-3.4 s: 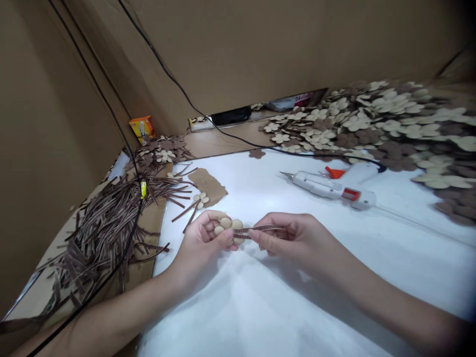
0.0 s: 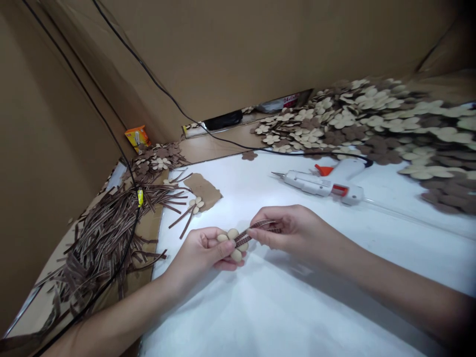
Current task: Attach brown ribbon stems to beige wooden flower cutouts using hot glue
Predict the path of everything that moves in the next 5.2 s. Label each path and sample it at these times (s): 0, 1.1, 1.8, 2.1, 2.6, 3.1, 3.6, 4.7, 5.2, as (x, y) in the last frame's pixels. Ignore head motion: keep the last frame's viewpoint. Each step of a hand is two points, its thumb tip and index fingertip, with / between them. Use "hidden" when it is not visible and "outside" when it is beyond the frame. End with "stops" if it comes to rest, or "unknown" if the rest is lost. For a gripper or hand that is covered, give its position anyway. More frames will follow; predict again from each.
beige flower cutout with brown back: (233, 245) (235, 250) (235, 250) (231, 247) (224, 245) (223, 242) (229, 253) (236, 243) (232, 250)
brown ribbon stems: (249, 235) (248, 238) (249, 238) (247, 232) (246, 226) (240, 228) (246, 241) (249, 233) (247, 240)
left hand: (242, 238)/(235, 251) (248, 247)/(240, 257) (246, 244)/(240, 256) (243, 241)/(235, 255) (235, 237)/(225, 253) (235, 235)/(223, 251) (238, 244)/(227, 261) (239, 237)/(230, 253) (244, 245)/(229, 261)
right hand: (247, 231)/(250, 237) (248, 229)/(249, 235) (249, 225)/(249, 231) (251, 221)/(245, 213) (282, 186)/(276, 183) (305, 177)/(302, 172) (257, 225)/(263, 244) (260, 210)/(267, 232) (256, 220)/(262, 241)

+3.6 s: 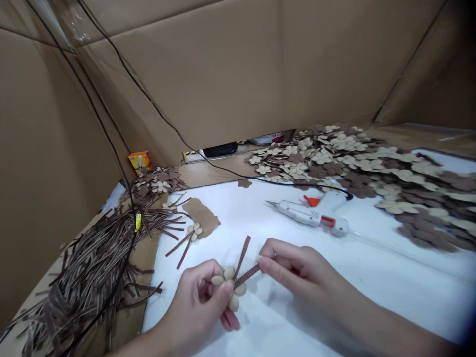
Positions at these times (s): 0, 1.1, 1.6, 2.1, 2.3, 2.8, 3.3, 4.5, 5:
beige flower cutout with brown back: (230, 287) (236, 276) (232, 284) (231, 273) (232, 277) (232, 280) (233, 279) (236, 263) (231, 270)
brown ribbon stems: (246, 274) (248, 265) (246, 273) (242, 264) (243, 269) (245, 270) (245, 269) (250, 298) (244, 312)
left hand: (239, 277)/(227, 296) (239, 269)/(230, 287) (245, 278)/(229, 296) (235, 267)/(233, 289) (232, 265)/(233, 290) (243, 275)/(235, 288) (240, 283)/(229, 292) (220, 265)/(226, 238) (236, 274)/(228, 279)
right hand: (256, 257)/(262, 277) (258, 242)/(266, 265) (255, 251)/(261, 274) (257, 251)/(263, 272) (256, 251)/(265, 272) (256, 250)/(265, 271) (254, 249)/(262, 270) (241, 265)/(249, 275) (235, 283)/(242, 289)

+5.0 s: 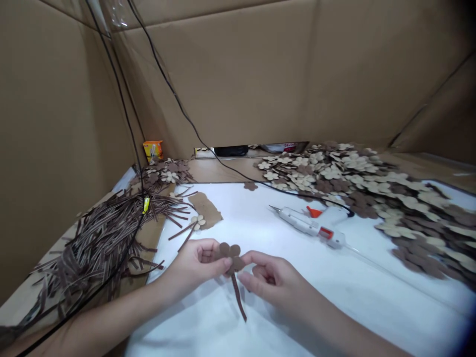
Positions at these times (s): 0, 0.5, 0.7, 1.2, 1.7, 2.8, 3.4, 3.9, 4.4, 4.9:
beige flower cutout with brown back: (231, 258) (225, 251) (221, 245) (216, 233) hidden hidden hidden hidden hidden hidden
brown ribbon stems: (237, 294) (238, 281) (237, 273) (230, 259) hidden hidden hidden hidden hidden hidden
left hand: (236, 260)/(227, 265) (233, 256)/(224, 254) (231, 252)/(224, 241) (220, 232)/(218, 229) (164, 173)/(160, 168) (182, 183)/(181, 181) (177, 158)/(177, 157) (162, 184)/(164, 180) (167, 188)/(170, 184) (164, 167)/(169, 168)
right hand: (233, 269)/(237, 276) (236, 280)/(242, 294) (238, 278)/(240, 292) (250, 267)/(251, 281) (257, 266)/(255, 281) (251, 281)/(248, 297) (250, 282)/(257, 303) (248, 284)/(257, 303) (249, 283)/(259, 301) (247, 284)/(260, 300)

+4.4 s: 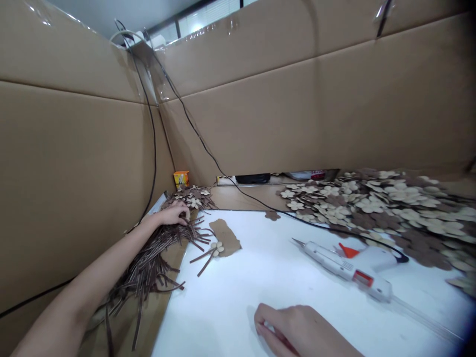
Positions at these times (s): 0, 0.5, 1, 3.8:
left hand: (190, 214)/(193, 210) (189, 196)/(193, 196) (191, 200)/(195, 200) (166, 225)/(163, 220)

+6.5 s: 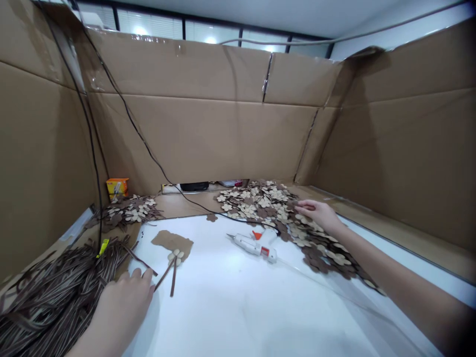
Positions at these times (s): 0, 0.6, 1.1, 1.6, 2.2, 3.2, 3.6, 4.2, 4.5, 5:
white hot glue gun: (257, 247) (257, 247) (257, 247) (257, 247) (252, 252) (259, 302) (261, 304) (261, 305) (260, 303) (274, 284)
beige flower cutout: hidden (192, 324) (191, 323) (192, 309) stops
left hand: (145, 283)/(146, 285) (161, 307)/(161, 305) (178, 338)/(178, 325) (157, 291)/(160, 284) (173, 325)/(181, 325) (195, 333)/(209, 294) (194, 333)/(209, 294) (194, 332)/(209, 293) (194, 331)/(209, 294) (190, 327)/(207, 294)
right hand: (296, 202)/(297, 206) (210, 311)/(187, 304) (204, 276)/(196, 271) (278, 234)/(258, 228) (257, 254)/(247, 248) (261, 285)/(249, 286) (269, 285)/(252, 288) (272, 286)/(255, 290) (264, 283)/(252, 288) (280, 275)/(261, 270)

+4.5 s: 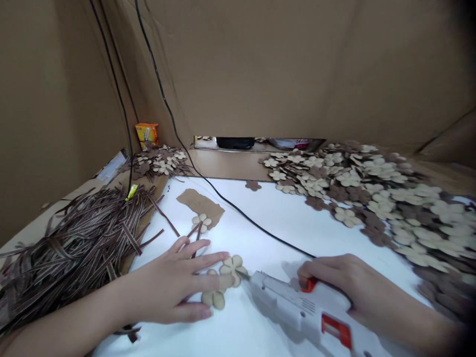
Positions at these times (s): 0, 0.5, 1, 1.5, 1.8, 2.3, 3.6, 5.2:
white hot glue gun: (311, 312) (349, 305) (302, 344) (290, 345) (288, 345) (292, 343) hidden (317, 261)
left hand: (211, 316)/(237, 281) (207, 312)/(235, 282) (187, 337)/(212, 311) (186, 320)/(210, 302) (188, 320)/(210, 302) (188, 320)/(210, 302) (189, 267)/(198, 277) (207, 308)/(211, 273)
right hand: (325, 291)/(300, 289) (365, 296)/(328, 276) (344, 328)/(287, 300) (335, 335)/(282, 307) (332, 333)/(285, 314) (325, 329)/(289, 317) unknown

